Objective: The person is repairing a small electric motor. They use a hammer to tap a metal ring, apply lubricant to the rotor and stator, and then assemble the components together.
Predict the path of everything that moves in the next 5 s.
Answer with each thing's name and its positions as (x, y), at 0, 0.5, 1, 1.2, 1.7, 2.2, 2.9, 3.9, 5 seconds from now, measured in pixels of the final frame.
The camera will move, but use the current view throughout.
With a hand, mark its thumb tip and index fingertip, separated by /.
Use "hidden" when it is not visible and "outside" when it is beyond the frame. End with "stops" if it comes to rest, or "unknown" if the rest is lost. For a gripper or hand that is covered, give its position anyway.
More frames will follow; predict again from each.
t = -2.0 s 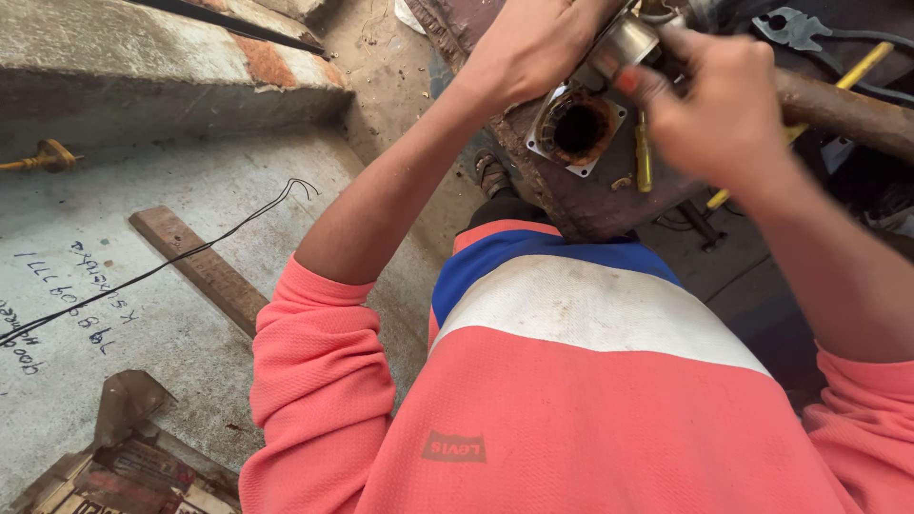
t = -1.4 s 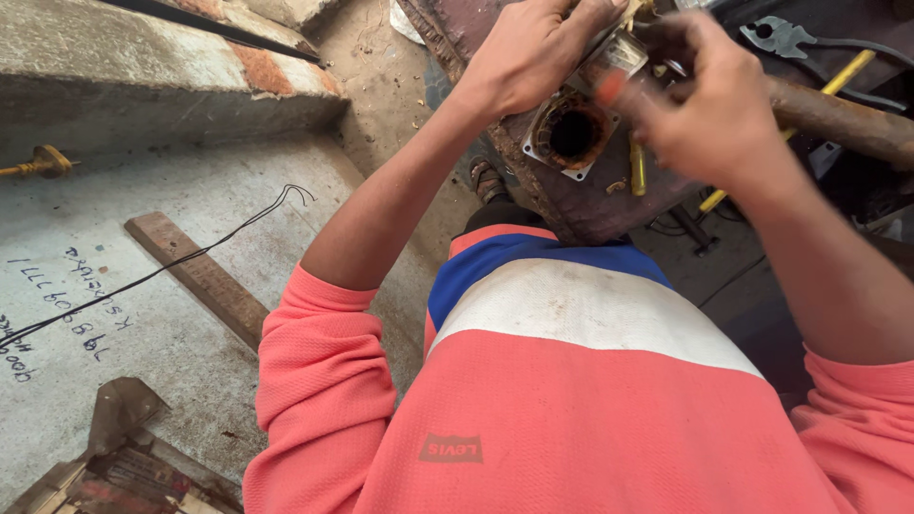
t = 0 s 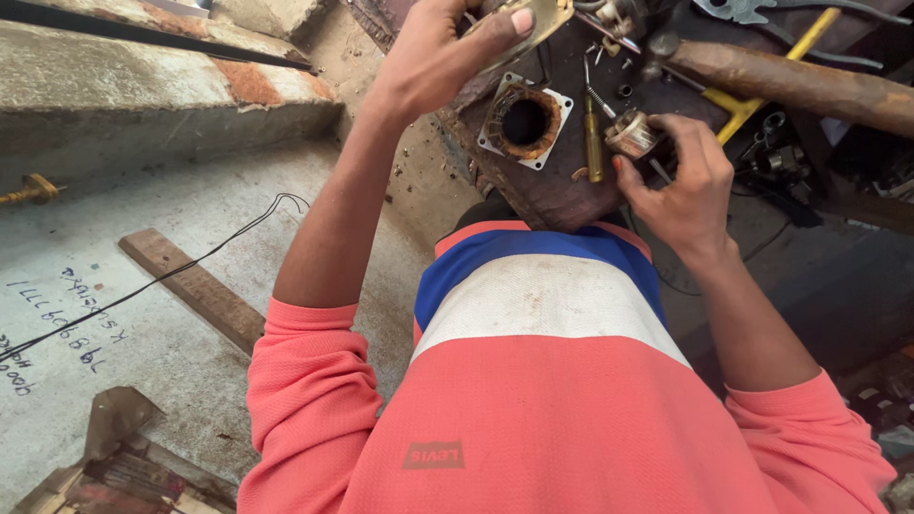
brass slotted motor end cover: (526, 29) (535, 67) (549, 98) (544, 102) (562, 105) (546, 112) (561, 110) (616, 36) (535, 51)
square stator with copper windings: (524, 121) (524, 121) hidden hidden hidden hidden (519, 125) (555, 87) (525, 100)
left hand: (522, 26)/(502, 20) (568, 96)/(521, 17) (578, 130)/(536, 53) (571, 133)/(510, 47) (605, 110)/(544, 86) (584, 129)/(512, 103) (554, 152)/(476, 121) (591, 141)/(498, 88) (581, 127)/(471, 84)
right hand: (620, 159)/(653, 125) (566, 10)/(519, 3) (578, 6)/(526, 8) (577, 30)/(531, 30) (574, 60)/(544, 59) (578, 65)/(540, 63) (609, 116)/(519, 82) (656, 102)/outside (538, 69)/(526, 8)

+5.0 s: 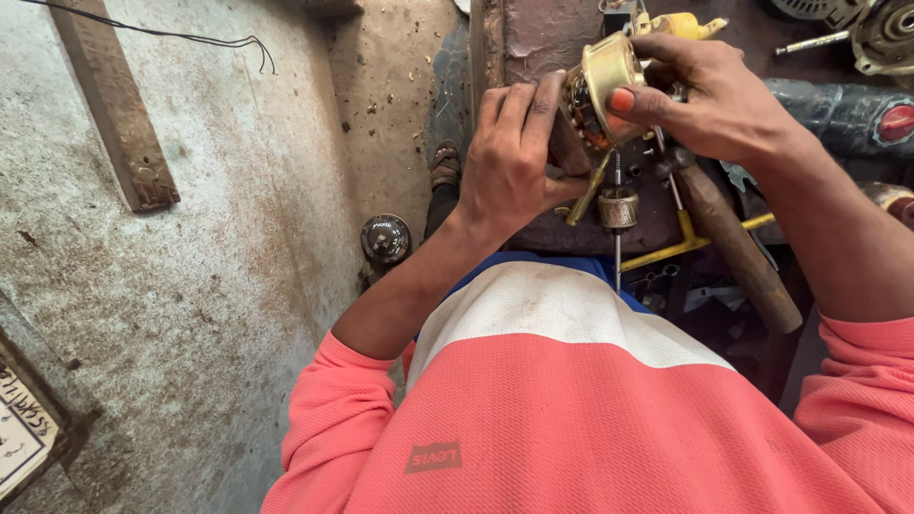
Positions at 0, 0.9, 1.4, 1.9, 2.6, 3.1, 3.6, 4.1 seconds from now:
brass slotted motor end cover: (611, 89) (564, 102) (563, 103) (556, 105) (542, 106) stops
left hand: (601, 174)/(553, 73) (576, 151)/(517, 56) (580, 145)/(561, 39) (566, 150)/(560, 45) (545, 149)/(552, 43) (542, 164)/(519, 37) (533, 144)/(504, 45) (541, 143)/(504, 39)
right hand: (613, 103)/(621, 52) (630, 96)/(604, 62) (618, 89)/(613, 65) (618, 86)/(605, 65) (603, 111)/(595, 90) (604, 123)/(573, 46) (569, 146)/(533, 54) (573, 144)/(536, 54)

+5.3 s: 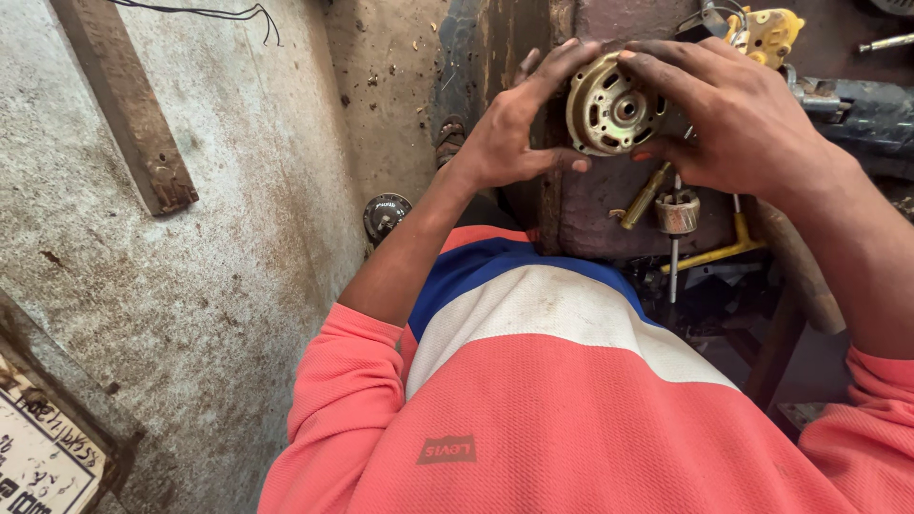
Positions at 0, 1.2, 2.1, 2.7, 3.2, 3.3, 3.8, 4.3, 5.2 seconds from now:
metal rotor with shaft: (677, 213) (677, 213) (677, 213) (676, 213) (701, 224) (702, 222) (709, 216) (691, 175) (659, 137)
brass slotted motor end cover: (617, 106) (620, 105) (632, 94) (620, 57) (596, 67) (599, 64) (612, 74) stops
square stator with copper windings: hidden hidden hidden (649, 103) (631, 106) (628, 112) (645, 110) (621, 114) (633, 110)
left hand: (587, 173)/(586, 50) (599, 166)/(606, 48) (606, 153)/(653, 74) (619, 71)/(636, 96) (604, 82)/(619, 77) (604, 87)/(620, 75) (636, 95)/(626, 60) (607, 85)/(617, 92) (618, 90)/(616, 81)
right hand: (645, 155)/(626, 54) (669, 144)/(660, 39) (795, 221)/(866, 179) (665, 256)/(687, 246) (703, 271)/(711, 256) (713, 273)/(724, 254) (731, 268)/(742, 251) (711, 218)/(721, 225) (674, 199)/(687, 183)

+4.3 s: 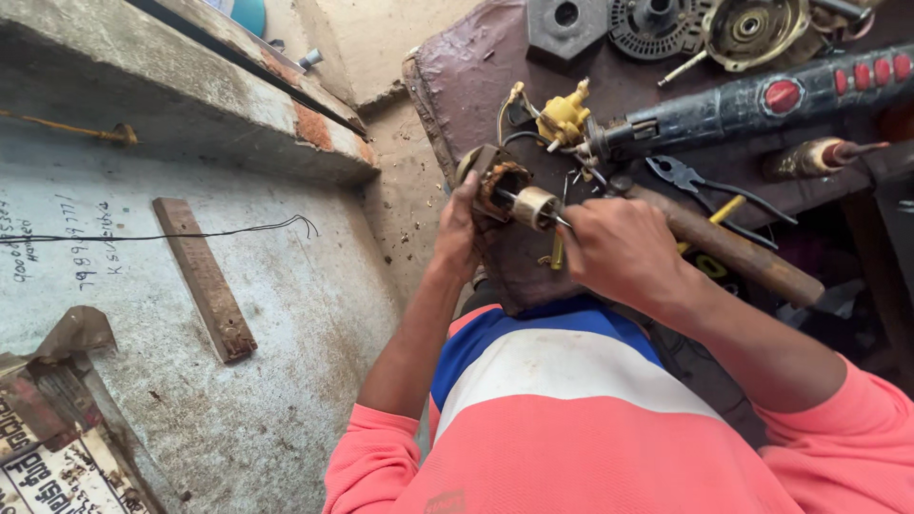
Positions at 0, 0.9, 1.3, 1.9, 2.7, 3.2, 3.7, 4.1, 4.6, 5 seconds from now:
metal rotor with shaft: (534, 207) (514, 192) (523, 193) (528, 199) hidden hidden hidden hidden (502, 178) (516, 199)
brass slotted motor end cover: (470, 168) (472, 169) (479, 172) (483, 177) (503, 185) (498, 187) (515, 194) (523, 197) (471, 161) (484, 175)
square stator with copper windings: (500, 188) (504, 183) (511, 184) (513, 189) (530, 197) (525, 194) (542, 204) (549, 207) (502, 177) (515, 195)
left hand: (470, 175)/(497, 177) (475, 175)/(492, 170) (486, 180)/(495, 175) (493, 187)/(498, 183) (515, 206)/(498, 188) (514, 207)/(498, 191) (540, 222)/(497, 191) (548, 230)/(504, 195) (452, 178)/(518, 179) (469, 194)/(519, 190)
right hand: (561, 230)/(580, 234) (548, 229)/(550, 214) (554, 216)/(548, 194) (548, 219)/(557, 217) (560, 224)/(558, 200) (558, 238)/(548, 209) (572, 233)/(570, 223) (578, 232)/(574, 238) (565, 206)/(568, 172) (535, 198)/(537, 162)

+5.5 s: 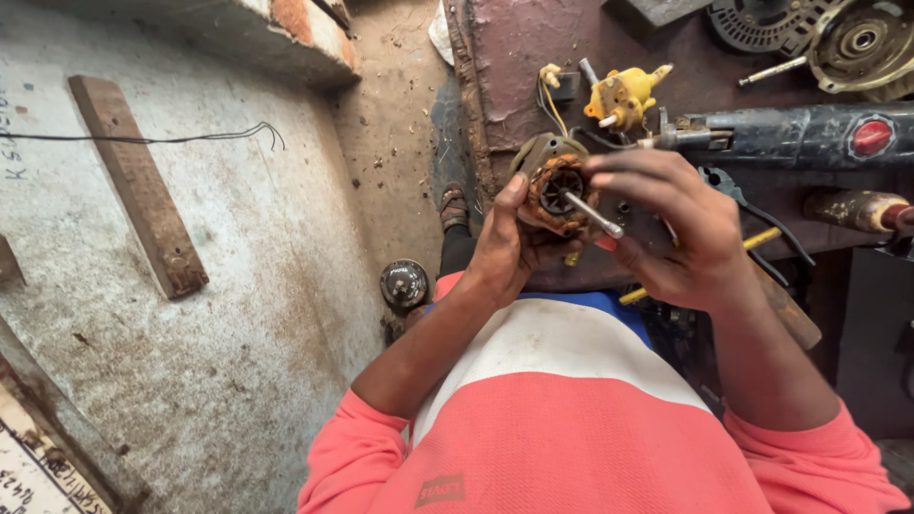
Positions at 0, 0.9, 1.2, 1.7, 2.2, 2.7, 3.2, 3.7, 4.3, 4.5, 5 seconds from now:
metal rotor with shaft: (564, 191) (564, 199) (567, 190) (566, 197) (568, 204) (568, 206) (571, 202) (582, 216) (606, 224) (591, 200) (557, 185)
square stator with copper windings: (558, 190) (562, 190) (562, 181) (556, 182) (559, 186) (555, 186) (556, 180) (555, 183) (510, 177) (540, 179) (562, 188)
left hand: (514, 177)/(569, 180) (514, 177)/(572, 190) (513, 174)/(573, 186) (511, 166)/(567, 166) (508, 166)/(567, 170) (508, 165)/(569, 172) (505, 161)/(568, 176) (506, 167)/(551, 169) (496, 155)/(520, 143) (514, 162)/(543, 158) (512, 175)/(572, 187)
right hand: (600, 230)/(606, 182) (607, 229)/(613, 201) (624, 210)/(607, 196) (592, 209)/(603, 180) (598, 216)/(602, 181) (609, 214)/(599, 192) (611, 205)/(600, 182) (602, 222)/(601, 199) (599, 210)/(604, 183) (624, 196)/(645, 171) (586, 189)/(572, 165)

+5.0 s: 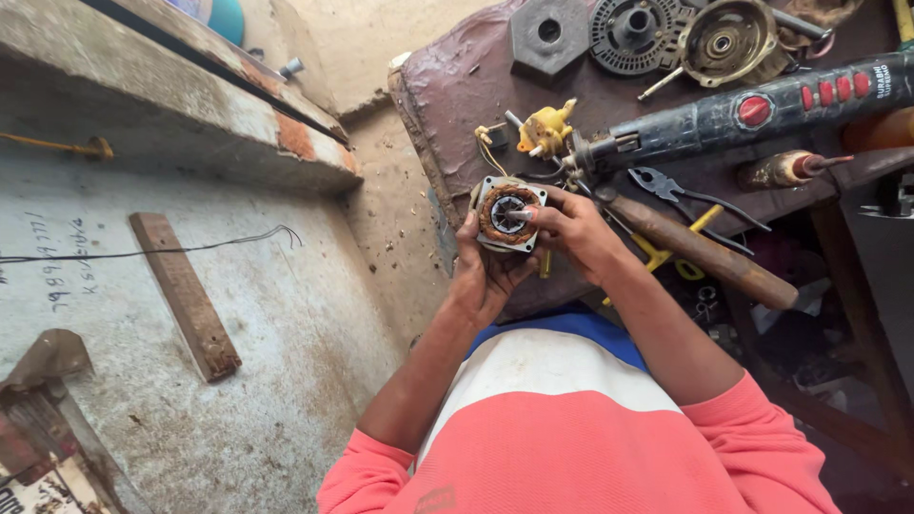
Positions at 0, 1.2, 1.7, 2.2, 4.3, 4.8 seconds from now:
metal rotor with shaft: (508, 214) (490, 238) (505, 238) (493, 209) (484, 184) (493, 188)
brass slotted motor end cover: (480, 197) (514, 215) (523, 218) (521, 194) (486, 222) (493, 227)
square stator with copper windings: (510, 214) (493, 234) (504, 237) (496, 209) (490, 192) (497, 195)
brass motor housing with link arm: (727, 41) (727, 41) (717, 56) hidden (556, 238) (556, 238)
amber oil squeeze bottle: (883, 131) (883, 131) hidden hidden hidden (575, 201)
left hand: (465, 212)/(520, 213) (484, 220)/(487, 208) (489, 223)/(494, 214) (473, 190)/(493, 189) (462, 162)/(496, 179) (468, 159)/(508, 176)
right hand: (531, 211)/(519, 197) outside (743, 53)/(783, 24) unknown

